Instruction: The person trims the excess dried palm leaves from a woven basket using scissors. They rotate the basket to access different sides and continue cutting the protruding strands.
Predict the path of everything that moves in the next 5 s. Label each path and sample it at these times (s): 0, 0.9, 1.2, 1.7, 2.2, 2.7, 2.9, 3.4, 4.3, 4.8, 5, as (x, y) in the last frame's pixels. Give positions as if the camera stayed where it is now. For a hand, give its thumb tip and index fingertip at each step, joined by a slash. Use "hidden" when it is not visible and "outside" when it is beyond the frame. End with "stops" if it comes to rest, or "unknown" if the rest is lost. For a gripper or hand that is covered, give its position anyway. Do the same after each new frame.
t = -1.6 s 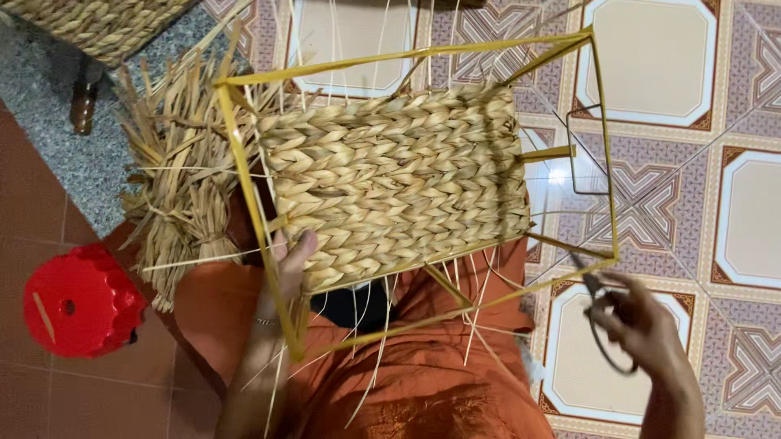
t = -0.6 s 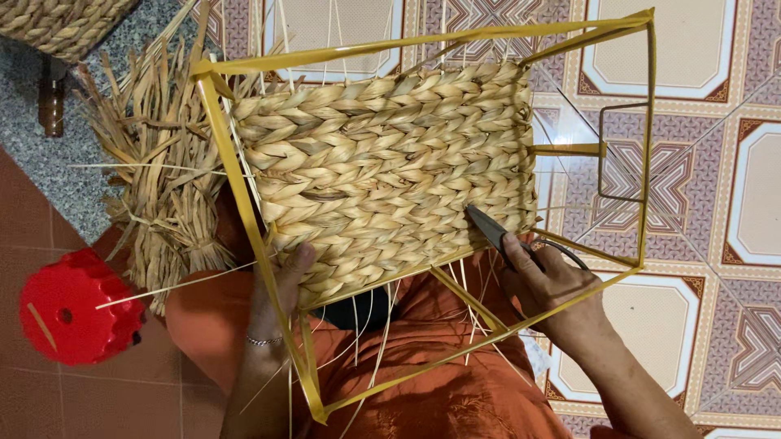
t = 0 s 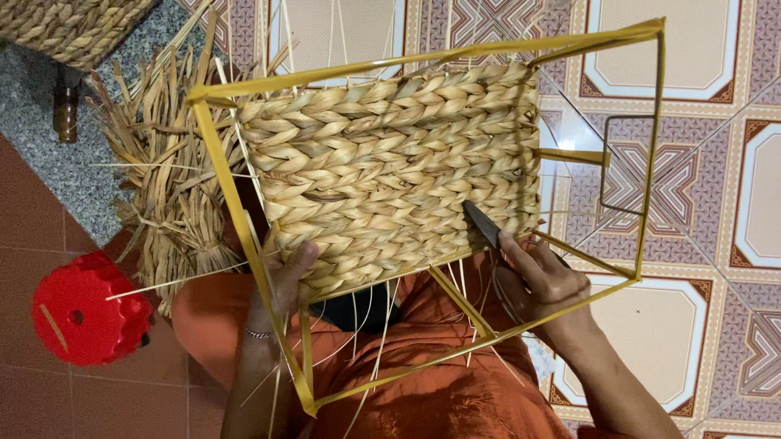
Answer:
yellow wire basket frame with woven base: (397, 185) (388, 182) (385, 181) (378, 178) (375, 177) (377, 172) (372, 175) (369, 177) (370, 176) stops
black scissors: (503, 246) (510, 256) (529, 226) (524, 224) (519, 216) (643, 318) (690, 268) outside (586, 166) (584, 163) (584, 171)
left hand: (314, 241)/(305, 220) (305, 238)/(296, 213) (307, 247)/(294, 214) (301, 250)/(295, 225) (302, 247)/(297, 221) (289, 228)/(285, 202) (284, 230)/(276, 198) (279, 232)/(271, 197) (278, 223)/(270, 187) (280, 219)/(281, 190) (280, 218)/(279, 188)
right hand: (502, 273)/(507, 236) (507, 277)/(514, 239) (524, 248)/(526, 221) (518, 239)/(528, 209) (507, 229)/(524, 191) (639, 355)/(623, 288) (678, 279)/(663, 232) (648, 185)/(692, 124) (575, 188)/(581, 140) (577, 186)/(584, 138) (575, 192)/(581, 146)

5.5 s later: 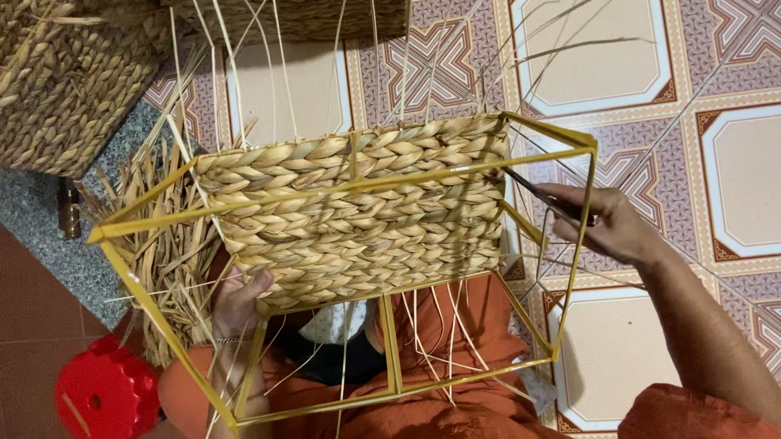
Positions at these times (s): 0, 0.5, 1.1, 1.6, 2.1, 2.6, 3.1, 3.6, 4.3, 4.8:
yellow wire basket frame with woven base: (360, 222) (355, 223) (357, 220) (361, 222) (377, 220) (409, 204) (409, 196) (384, 222) (356, 266) (386, 251)
black scissors: (549, 200) (566, 188) (534, 176) (563, 174) (572, 166) (646, 194) (638, 206) (553, 225) (345, 273) (369, 260)
left hand: (267, 273)/(265, 242) (269, 270)/(267, 240) (267, 270)/(265, 240) (269, 271)/(275, 243) (280, 265)/(280, 243) (295, 247)/(307, 234) (307, 254)/(314, 253) (302, 289)/(290, 244) (307, 333)/(264, 280) (317, 317)/(282, 271)
right hand: (554, 228)/(546, 189) (556, 210)/(564, 165) (524, 200)/(526, 154) (537, 191)/(555, 147) (557, 186)/(575, 139) (626, 208)/(648, 189) (621, 207)/(638, 195) unknown

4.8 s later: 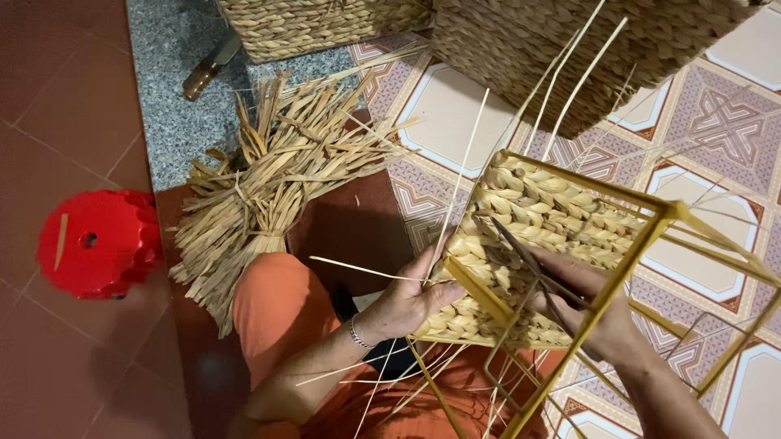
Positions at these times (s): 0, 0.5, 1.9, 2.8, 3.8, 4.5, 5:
yellow wire basket frame with woven base: (564, 268) (560, 267) (563, 277) (519, 253) (514, 249) (492, 253) (493, 253)
black scissors: (537, 268) (556, 257) (533, 256) hidden (599, 385) (618, 363) (663, 373)
left hand: (447, 287)/(451, 237) (456, 290)/(452, 226) (456, 303)/(458, 228) (422, 243)/(429, 199) (431, 257)/(429, 197) (412, 245)/(416, 209) (410, 245)/(411, 216)
right hand: (535, 302)/(535, 253) (555, 281)/(572, 235) (522, 274)/(542, 226) (656, 374)/(691, 336) (587, 422)/(612, 388) (592, 386)/(618, 370) (593, 338)/(590, 316)

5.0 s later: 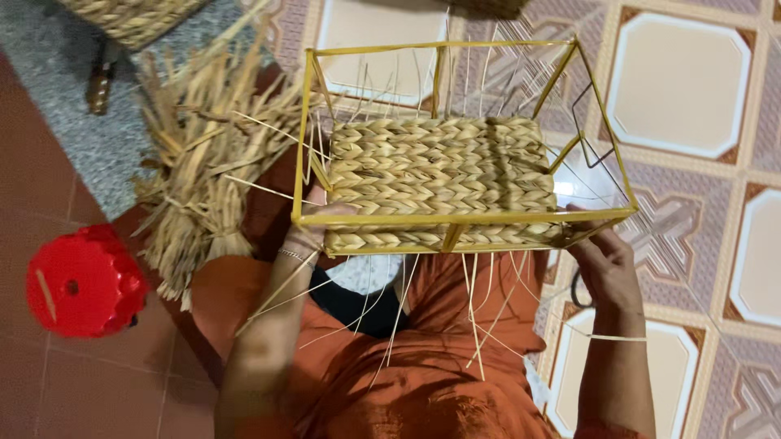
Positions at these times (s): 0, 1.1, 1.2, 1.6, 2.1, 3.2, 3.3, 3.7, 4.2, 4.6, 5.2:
yellow wire basket frame with woven base: (445, 173) (397, 153) (399, 152) (389, 153) (386, 158) (383, 171) (381, 169) (384, 175) (393, 176) (389, 167) (390, 163)
left hand: (351, 195)/(348, 160) (282, 235)/(274, 220) (301, 255)/(290, 247) (427, 222)/(383, 132) (460, 173)/(459, 160) (433, 182)/(425, 173) (427, 189)/(417, 181) (417, 189)/(407, 188) (436, 226)/(425, 220) (430, 213)/(427, 210) (458, 183)/(462, 176)
right hand: (576, 234)/(573, 208) (537, 126)/(554, 114) (538, 122)/(559, 109) (524, 168)/(554, 150) (483, 170)/(477, 147) (469, 188)/(470, 166) (468, 193)/(473, 167) (471, 199)/(464, 190) (483, 216)/(488, 211) (476, 204)/(484, 202) (482, 191)/(491, 193)

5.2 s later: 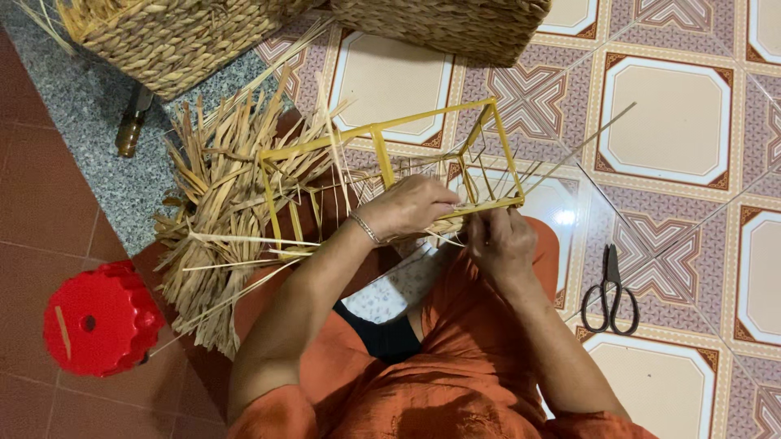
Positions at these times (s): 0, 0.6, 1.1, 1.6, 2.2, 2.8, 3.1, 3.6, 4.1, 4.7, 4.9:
yellow wire basket frame with woven base: (390, 193) (385, 185) (374, 185) (378, 181) (386, 184) (399, 178) (400, 172) stops
black scissors: (610, 291) (610, 291) (610, 291) (610, 291) (603, 284) (611, 286) (531, 291) (502, 261) (501, 261) (492, 263) (494, 262)
left hand: (453, 207)/(458, 201) (448, 194)/(441, 196) (402, 160)/(407, 153) (400, 154)/(414, 142) (470, 209)/(473, 197) (462, 212)/(461, 209) (460, 214)/(459, 210) (461, 216)/(458, 212) stops
right hand: (475, 213)/(483, 214) (538, 195)/(535, 187) (497, 205)/(510, 184) (498, 204)/(505, 198) (595, 293)/(610, 287) (607, 289)/(604, 280) (555, 284)/(503, 279) (524, 258)/(461, 258) (529, 255)/(459, 256) (522, 260)/(453, 257) (520, 255)/(454, 258)

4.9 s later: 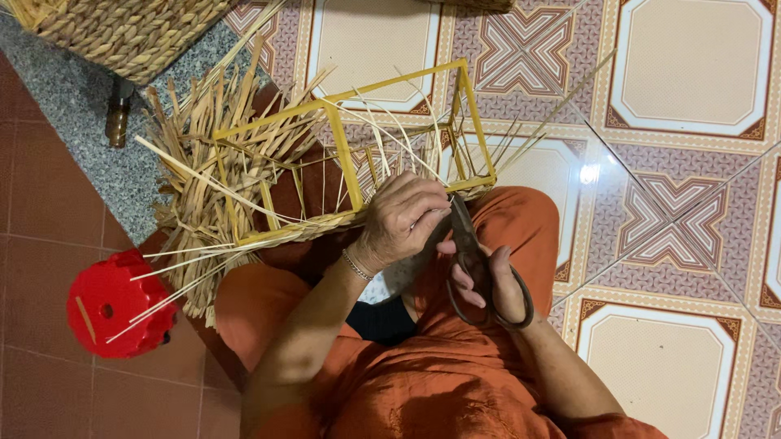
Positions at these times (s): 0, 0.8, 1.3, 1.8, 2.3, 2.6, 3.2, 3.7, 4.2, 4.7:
yellow wire basket frame with woven base: (358, 168) (350, 175) (338, 178) (345, 175) (359, 165) (352, 169) (358, 177) (381, 181) (371, 194) (385, 229)
black scissors: (477, 261) (512, 201) (499, 197) (499, 190) (492, 175) (489, 163) (597, 255) (565, 292) stops
left hand: (444, 210)/(439, 207) (415, 258)/(422, 250) (434, 175)/(428, 164) (465, 145)/(457, 132) (320, 263)/(312, 253) (283, 257)/(247, 244) (295, 293)/(269, 255) (307, 221)/(313, 226) (315, 245)/(311, 220) (328, 330)/(328, 325)
right hand: (510, 247)/(441, 247) (478, 207)/(518, 174) (466, 194)/(509, 167) (465, 186)/(496, 167) (491, 158)/(522, 142) (511, 141)/(541, 119) (607, 229)/(636, 219) (600, 238)/(621, 228) (337, 273)/(326, 226) (358, 307)/(346, 301)

